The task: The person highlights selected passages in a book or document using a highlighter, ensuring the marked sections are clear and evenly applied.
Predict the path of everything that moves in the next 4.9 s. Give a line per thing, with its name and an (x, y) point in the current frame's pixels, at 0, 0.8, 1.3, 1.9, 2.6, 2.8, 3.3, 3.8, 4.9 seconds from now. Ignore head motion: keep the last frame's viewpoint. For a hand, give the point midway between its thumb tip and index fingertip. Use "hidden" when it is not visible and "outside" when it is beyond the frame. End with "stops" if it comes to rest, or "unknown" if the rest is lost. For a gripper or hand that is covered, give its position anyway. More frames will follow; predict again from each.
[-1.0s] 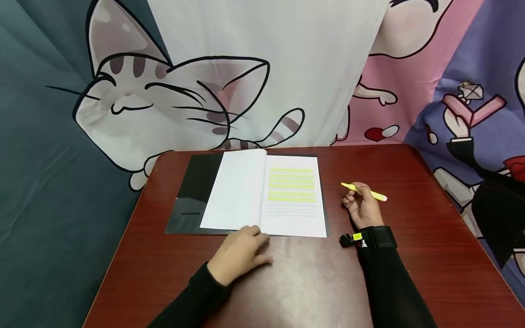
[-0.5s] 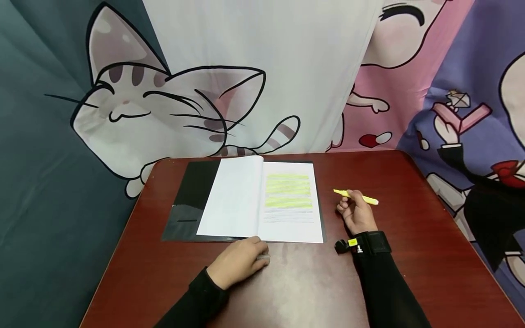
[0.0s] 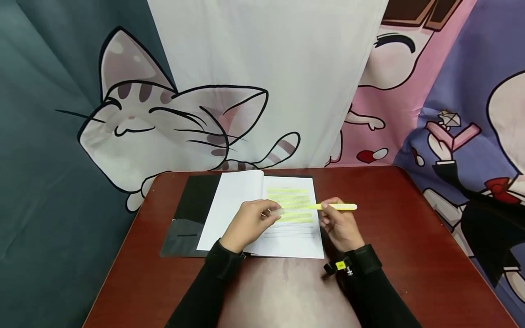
yellow highlighter: (334, 207) (315, 214) (309, 219) (299, 226) (335, 199) stops
clear highlighter cap: (278, 212) (286, 217) (291, 219) (282, 222) (329, 186) (336, 184) stops
left hand: (274, 215) (283, 217) (282, 219) (277, 220) (271, 236) (272, 247) (271, 248) (270, 244) (215, 237)
right hand: (318, 205) (299, 215) (295, 221) (293, 229) (328, 207) (334, 203) (331, 199) (296, 237) (295, 246)

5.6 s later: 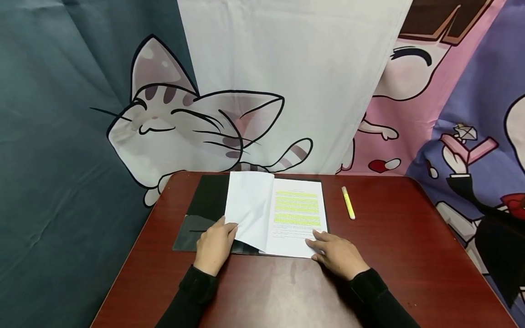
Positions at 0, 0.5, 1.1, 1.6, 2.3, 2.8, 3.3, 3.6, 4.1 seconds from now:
white document page: (249, 210) (252, 199) (297, 206) (295, 217) stops
black clip folder: (257, 216) (257, 216) (257, 216) (257, 216) (257, 216) (257, 216) (260, 210) (273, 213) (295, 213)
left hand: (231, 229) (232, 209) (283, 235) (284, 247) (201, 220) (176, 234) (198, 209) (246, 221) (271, 242)
right hand: (304, 249) (305, 248) (309, 249) (317, 227) (304, 246) (304, 247) (302, 247) (302, 248) (311, 245)

